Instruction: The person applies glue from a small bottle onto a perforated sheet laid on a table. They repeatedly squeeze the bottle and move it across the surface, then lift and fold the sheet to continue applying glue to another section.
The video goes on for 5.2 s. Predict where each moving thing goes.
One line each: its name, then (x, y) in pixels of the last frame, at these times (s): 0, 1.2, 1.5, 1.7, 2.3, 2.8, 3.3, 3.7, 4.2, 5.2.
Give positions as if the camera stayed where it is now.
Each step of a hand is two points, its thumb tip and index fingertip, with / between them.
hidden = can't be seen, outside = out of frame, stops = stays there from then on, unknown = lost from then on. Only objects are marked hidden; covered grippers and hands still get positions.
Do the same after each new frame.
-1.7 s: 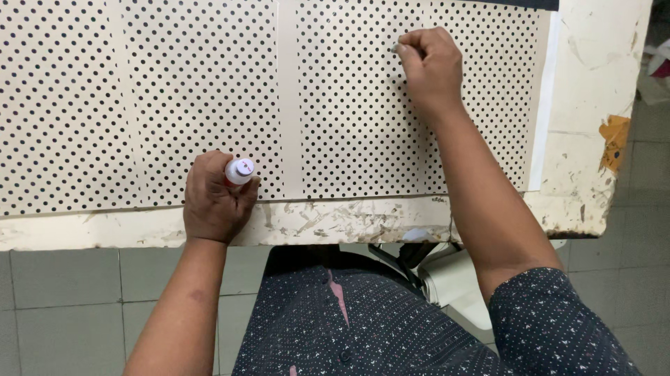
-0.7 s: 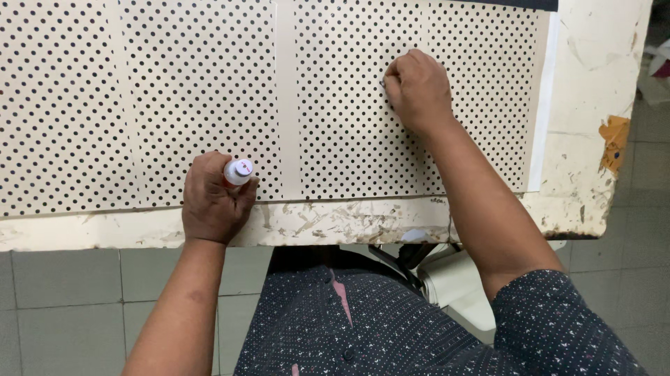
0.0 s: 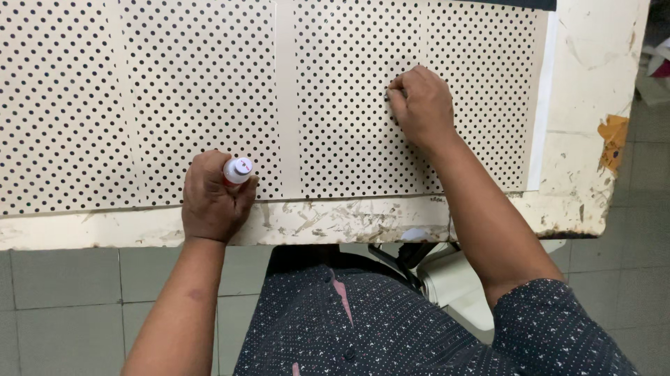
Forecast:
small grey-white cloth wad: (389, 92) (388, 108) (397, 111) (386, 118) (397, 104) (390, 131) (384, 129) (410, 126) (384, 143) (384, 149)
right hand: (391, 94)/(397, 94) (395, 104)/(400, 105) (402, 110)/(407, 110) (391, 119)/(396, 118) (401, 106)/(406, 106) (394, 132)/(395, 129) (389, 129)/(393, 127) (414, 123)/(410, 120) (388, 144)/(392, 140) (386, 151)/(390, 148)

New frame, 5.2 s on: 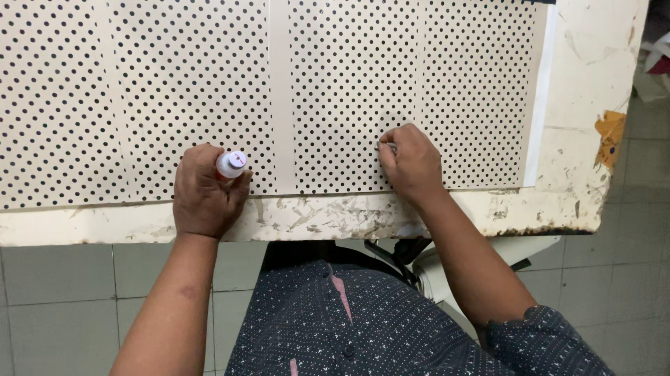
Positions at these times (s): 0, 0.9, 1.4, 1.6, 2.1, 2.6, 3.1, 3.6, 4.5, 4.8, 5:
small white bottle with red label: (228, 168) (228, 169) (228, 168) (228, 168) (227, 169) (227, 169) (227, 169) (228, 169) (239, 186) (325, 217) (365, 213)
small grey-white cloth wad: (381, 144) (376, 154) (387, 158) (377, 169) (374, 166) (375, 176) (402, 170) (408, 190) (391, 244) (400, 224) (403, 217)
left hand: (247, 171)/(221, 153) (249, 170)/(221, 153) (247, 171)/(221, 155) (248, 171)/(221, 155) (247, 171)/(221, 156) (248, 171)/(221, 155) (248, 172)/(221, 157) (248, 173)/(224, 156) (258, 198)/(240, 175) (334, 231)/(324, 198) (371, 228)/(366, 193)
right hand: (382, 147)/(387, 143) (379, 156)/(384, 153) (386, 160)/(391, 157) (380, 170)/(386, 169) (380, 167)/(383, 165) (380, 179)/(383, 177) (402, 170)/(405, 169) (417, 198)/(409, 187) (395, 255)/(392, 243) (411, 238)/(404, 224) (412, 225)/(408, 217)

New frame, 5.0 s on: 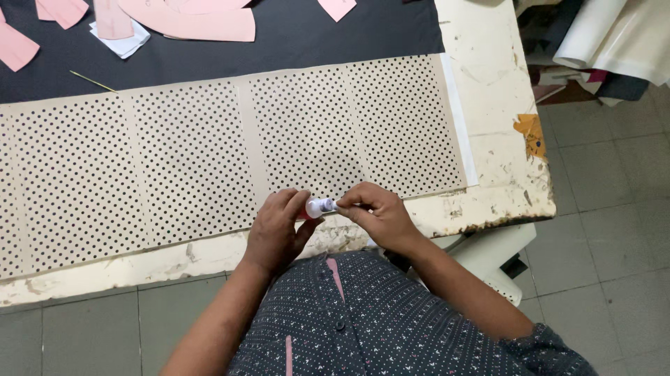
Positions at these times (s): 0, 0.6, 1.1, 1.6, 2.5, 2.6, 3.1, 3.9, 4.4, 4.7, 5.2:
small white bottle with red label: (310, 210) (329, 186) (281, 196) stops
small grey-white cloth wad: (336, 207) (355, 191) (395, 86) (381, 70) (388, 89) (384, 81) (384, 91) (388, 103) (386, 112) (389, 114) (389, 119)
left hand: (317, 222)/(306, 195) (324, 197)/(329, 171) (297, 200)/(280, 180) stops
right hand: (344, 212)/(341, 207) (359, 196)/(353, 193) (397, 87)/(399, 88) (384, 69)/(385, 70) (393, 91)/(393, 89) (388, 81)/(389, 80) (388, 91)/(390, 90) (392, 103)/(394, 102) (392, 106)/(392, 107) (394, 112)/(396, 112) (393, 116)/(396, 116)

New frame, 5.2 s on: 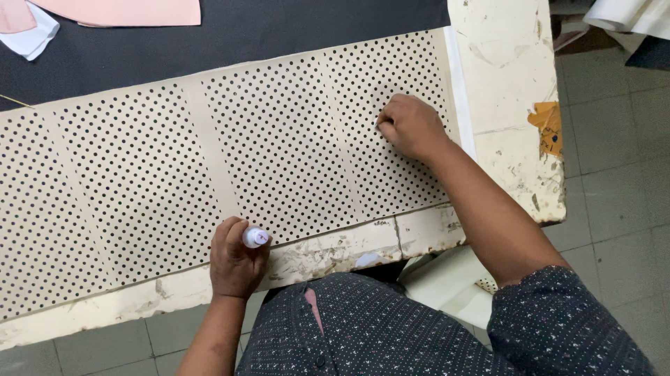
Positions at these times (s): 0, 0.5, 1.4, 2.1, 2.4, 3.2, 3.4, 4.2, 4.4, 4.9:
small grey-white cloth wad: (378, 126) (377, 130) (403, 135) (397, 133) (384, 140) (396, 152) (398, 150) (422, 134) (418, 156) (436, 135)
right hand: (383, 123)/(386, 123) (383, 131)/(385, 132) (405, 141)/(407, 140) (399, 140)/(401, 140) (389, 138)/(391, 138) (400, 155)/(404, 155) (403, 151)/(406, 150) (423, 142)/(427, 142) (422, 153)/(425, 153) (436, 140)/(438, 141)

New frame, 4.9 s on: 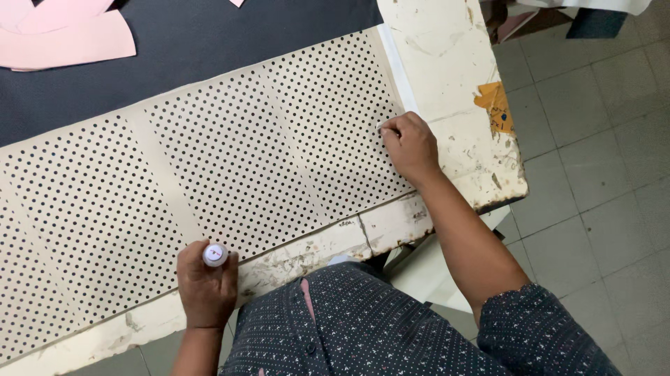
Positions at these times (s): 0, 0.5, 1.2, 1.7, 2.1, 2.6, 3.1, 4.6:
small white bottle with red label: (215, 256) (231, 244) (230, 245) (230, 244) (230, 244) (230, 244) (229, 244) (289, 218)
small grey-white cloth wad: (381, 129) (367, 151) (372, 147) (379, 136) (371, 135) (370, 128) (383, 110) (331, 210)
left hand: (234, 255)/(208, 242) (247, 246)/(226, 231) (247, 246)/(225, 230) (247, 245)/(226, 231) (246, 246)/(226, 231) (246, 246)/(225, 229) (245, 246)/(224, 230) (300, 231)/(289, 201)
right hand: (381, 134)/(384, 135) (372, 151)/(373, 151) (376, 146)/(376, 144) (384, 135)/(386, 134) (376, 138)/(377, 138) (376, 128)/(377, 128) (385, 115)/(387, 114) (343, 217)/(334, 208)

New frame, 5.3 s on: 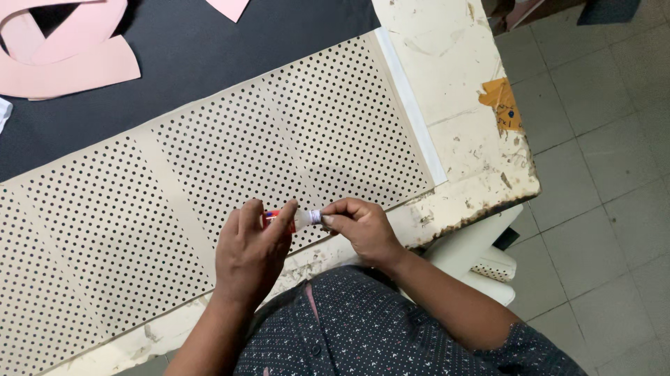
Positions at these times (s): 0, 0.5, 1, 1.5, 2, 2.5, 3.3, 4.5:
small white bottle with red label: (291, 220) (238, 226) stops
small grey-white cloth wad: (325, 218) (375, 133) (374, 120) (368, 117) (365, 115) (360, 107) (355, 94) (346, 83)
left hand: (287, 230)/(288, 203) (254, 228)/(235, 212) stops
right hand: (329, 218)/(322, 214) (379, 134)/(381, 133) (376, 125)/(378, 124) (373, 117)/(374, 117) (371, 112)/(370, 112) (364, 105)/(365, 106) (359, 93)/(361, 93) (350, 83)/(351, 83)

